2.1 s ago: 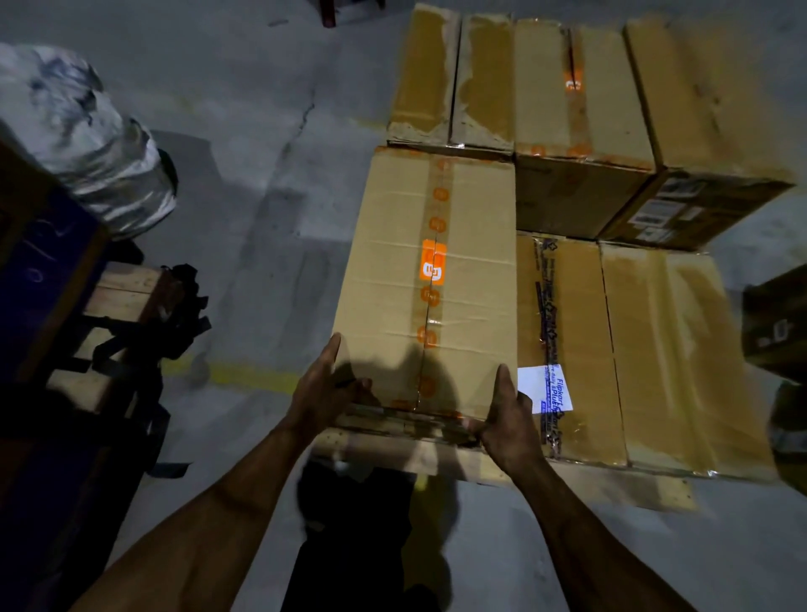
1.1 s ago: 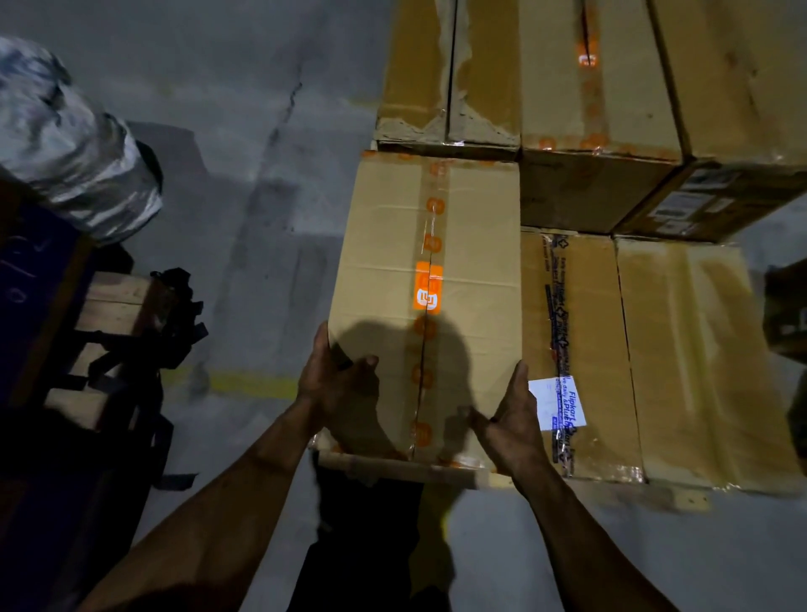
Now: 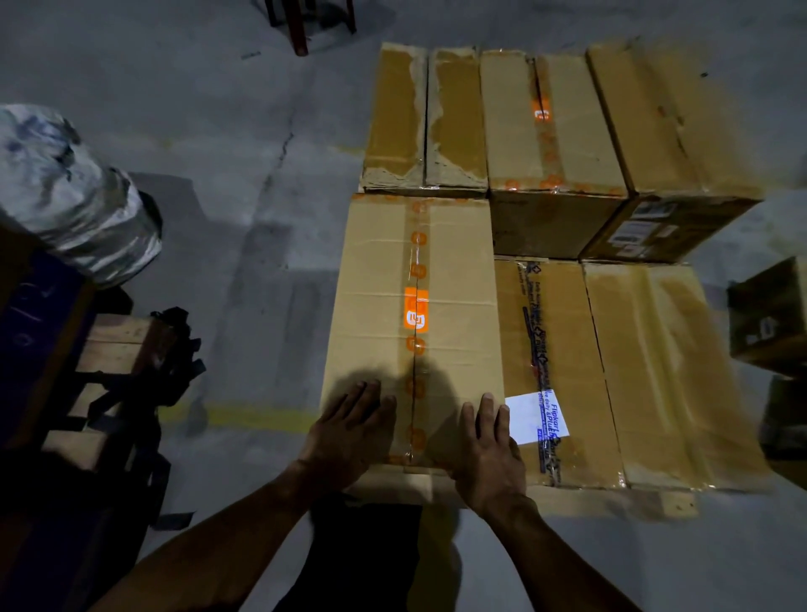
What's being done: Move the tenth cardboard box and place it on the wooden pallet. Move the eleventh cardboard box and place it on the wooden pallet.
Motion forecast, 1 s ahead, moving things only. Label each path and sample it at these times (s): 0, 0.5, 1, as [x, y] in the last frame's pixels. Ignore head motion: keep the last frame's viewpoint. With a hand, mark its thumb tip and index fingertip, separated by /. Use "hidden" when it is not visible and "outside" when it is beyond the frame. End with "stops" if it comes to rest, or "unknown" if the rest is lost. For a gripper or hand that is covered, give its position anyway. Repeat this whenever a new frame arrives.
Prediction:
left hand: [379, 451]/[386, 402] [418, 401]/[404, 400] [644, 447]/[623, 439]
right hand: [448, 467]/[470, 397] [465, 444]/[487, 427] [754, 566]/[776, 554]

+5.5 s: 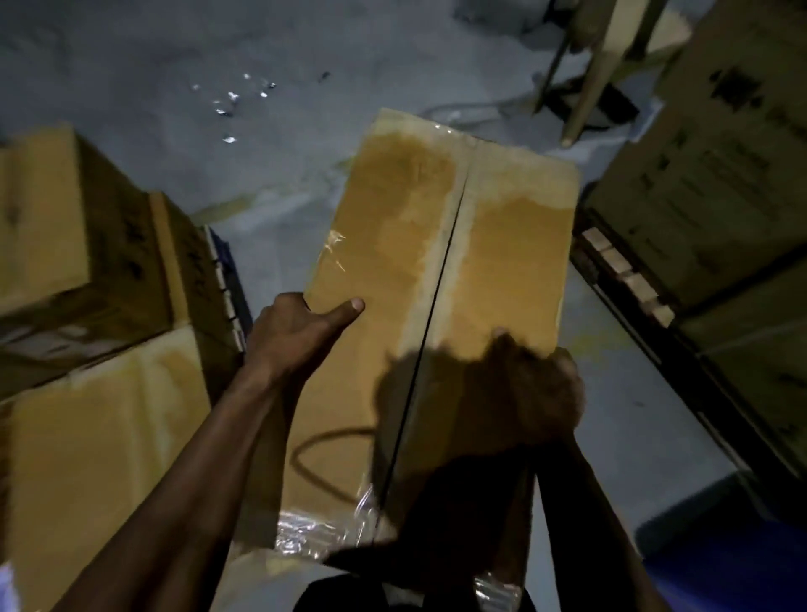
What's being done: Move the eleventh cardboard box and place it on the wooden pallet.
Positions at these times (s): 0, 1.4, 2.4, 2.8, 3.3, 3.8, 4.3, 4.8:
brown cardboard box with dark seam: [426, 347] [26, 499] outside outside outside outside outside outside
left hand: [359, 293]/[321, 334] outside outside outside outside outside outside outside
right hand: [492, 321]/[528, 347] outside outside outside outside outside outside outside

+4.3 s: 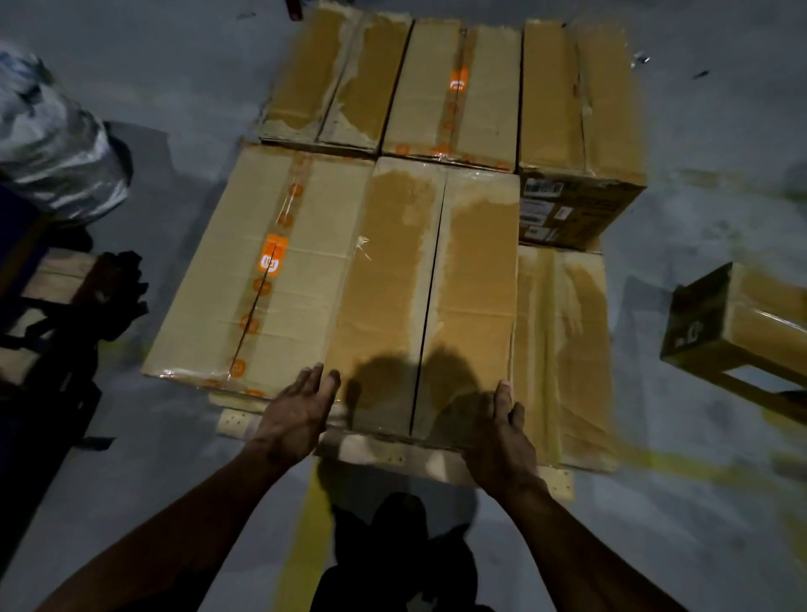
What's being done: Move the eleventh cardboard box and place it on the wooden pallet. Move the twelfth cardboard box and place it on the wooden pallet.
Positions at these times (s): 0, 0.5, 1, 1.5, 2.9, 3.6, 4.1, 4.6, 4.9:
brown cardboard box with dark seam: [429, 303] [430, 299] [420, 283] stops
brown cardboard box with torn, clear-taped seam: [740, 334] [740, 334] [740, 334] [740, 334] [740, 334] [740, 334] [740, 334] [754, 362] [735, 362]
left hand: [327, 415]/[334, 365] [330, 408]/[335, 357] [355, 413]/[342, 409] [607, 463]/[584, 443] outside outside outside outside outside/[798, 378]
right hand: [477, 444]/[489, 389] [473, 432]/[487, 380] [497, 472]/[517, 450] [773, 589]/[772, 588] outside outside outside outside outside/[801, 307]

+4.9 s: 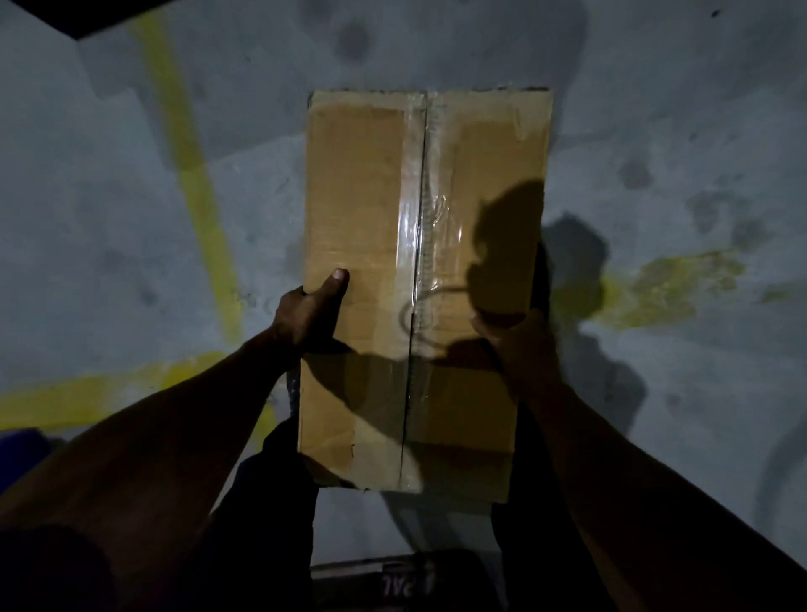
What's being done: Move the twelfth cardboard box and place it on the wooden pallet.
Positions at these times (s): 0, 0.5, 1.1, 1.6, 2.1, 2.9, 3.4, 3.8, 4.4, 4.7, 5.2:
brown cardboard box with torn, clear-taped seam: [419, 293] [422, 274] hidden hidden hidden hidden hidden hidden hidden hidden outside
left hand: [343, 269]/[325, 289] [330, 243]/[316, 273] unknown
right hand: [464, 310]/[512, 309] [483, 285]/[535, 281] unknown

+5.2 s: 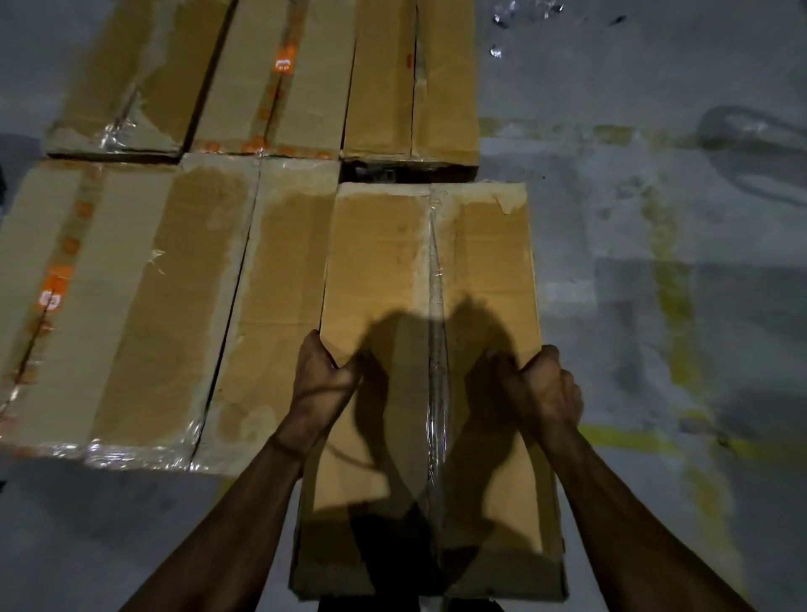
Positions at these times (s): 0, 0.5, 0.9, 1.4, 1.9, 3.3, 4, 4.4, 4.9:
brown cardboard box with torn, clear-taped seam: [432, 379] [427, 352] [425, 341] [420, 324] [414, 312] [413, 309] [416, 325] [384, 316] [384, 316]
left hand: [371, 353]/[340, 336] [351, 318]/[303, 289] [371, 311]/[321, 275] [363, 374]/[323, 327] [349, 508]/[306, 423] [341, 417]/[299, 381] [343, 355]/[302, 324] [363, 353]/[321, 333] [562, 357]/[532, 350]
right hand: [492, 349]/[535, 363] [474, 311]/[512, 323] [469, 301]/[505, 316] [460, 370]/[507, 343] [442, 513]/[485, 422] [457, 415]/[498, 383] [458, 359]/[500, 342] [493, 385]/[489, 370] [693, 350]/[678, 334]

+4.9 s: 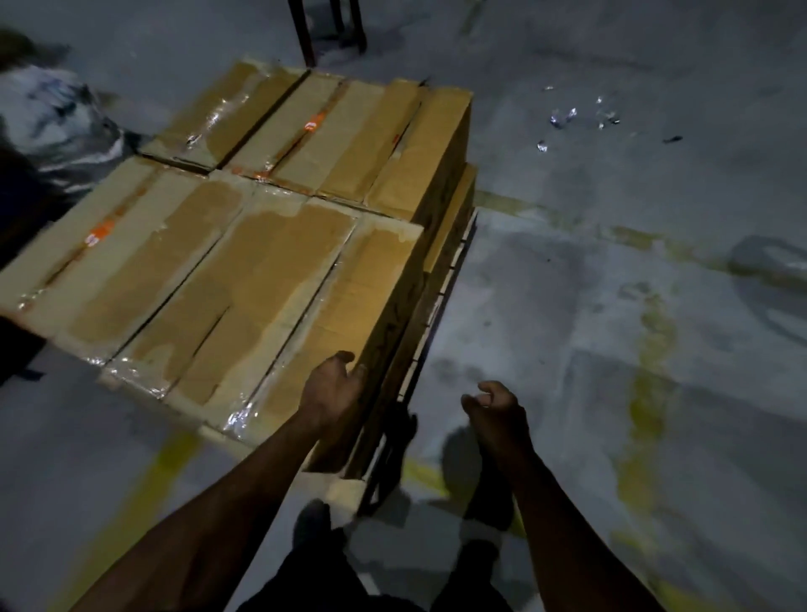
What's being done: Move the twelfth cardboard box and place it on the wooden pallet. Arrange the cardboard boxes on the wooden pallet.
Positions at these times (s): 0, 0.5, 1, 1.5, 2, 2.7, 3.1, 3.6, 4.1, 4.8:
left hand: [359, 366]/[352, 359] [476, 305]/[466, 302] [524, 166]/[513, 175] [557, 66]/[545, 83] [505, 37]/[491, 54] [445, 7]/[437, 27] outside/[432, 10] [413, 4]/[413, 24] [432, 6]/[438, 25] [450, 97]/[454, 111]
right hand: [465, 395]/[478, 386] [554, 315]/[562, 307] [592, 154]/[599, 153] [604, 64]/[602, 67] [533, 20]/[526, 23] outside outside outside outside/[391, 12] [412, 78]/[389, 87]

